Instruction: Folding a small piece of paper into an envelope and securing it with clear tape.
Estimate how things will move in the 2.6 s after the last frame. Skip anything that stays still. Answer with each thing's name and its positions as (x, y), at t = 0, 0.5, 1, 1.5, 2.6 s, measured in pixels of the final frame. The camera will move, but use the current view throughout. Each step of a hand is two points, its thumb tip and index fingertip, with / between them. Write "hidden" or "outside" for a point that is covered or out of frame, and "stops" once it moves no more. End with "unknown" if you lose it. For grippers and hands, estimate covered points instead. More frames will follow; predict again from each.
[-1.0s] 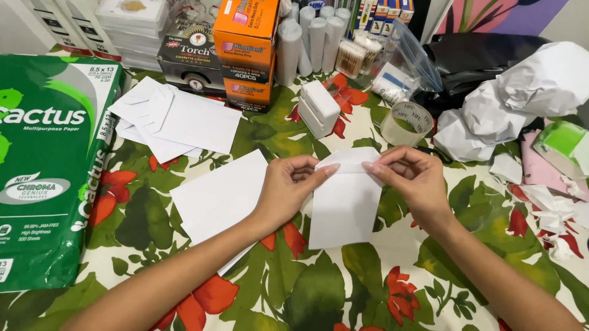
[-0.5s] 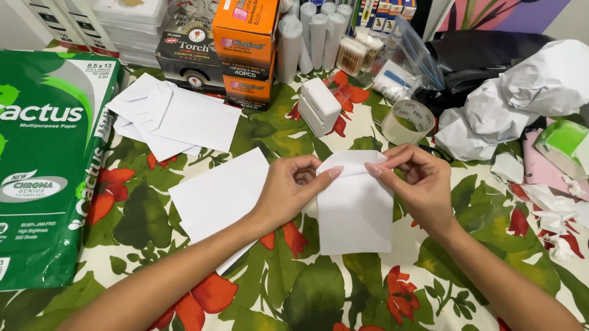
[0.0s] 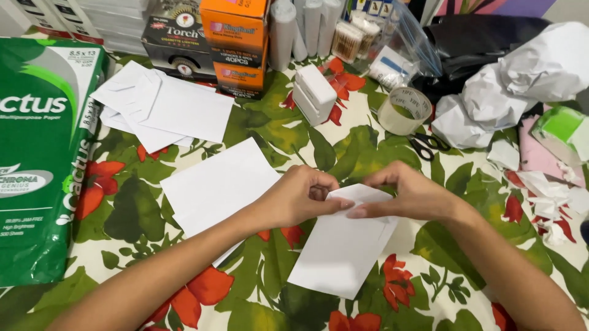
small white paper envelope: (343, 242) (346, 231) (361, 208) (354, 208) (338, 209)
left hand: (346, 206)/(337, 210) (341, 195)/(331, 202) (339, 179)/(335, 185) (338, 171)/(329, 181) (327, 167)/(329, 159)
right hand: (355, 221)/(359, 215) (368, 208)/(365, 209) (362, 179)/(368, 184) (367, 167)/(361, 169) (362, 164)/(355, 151)

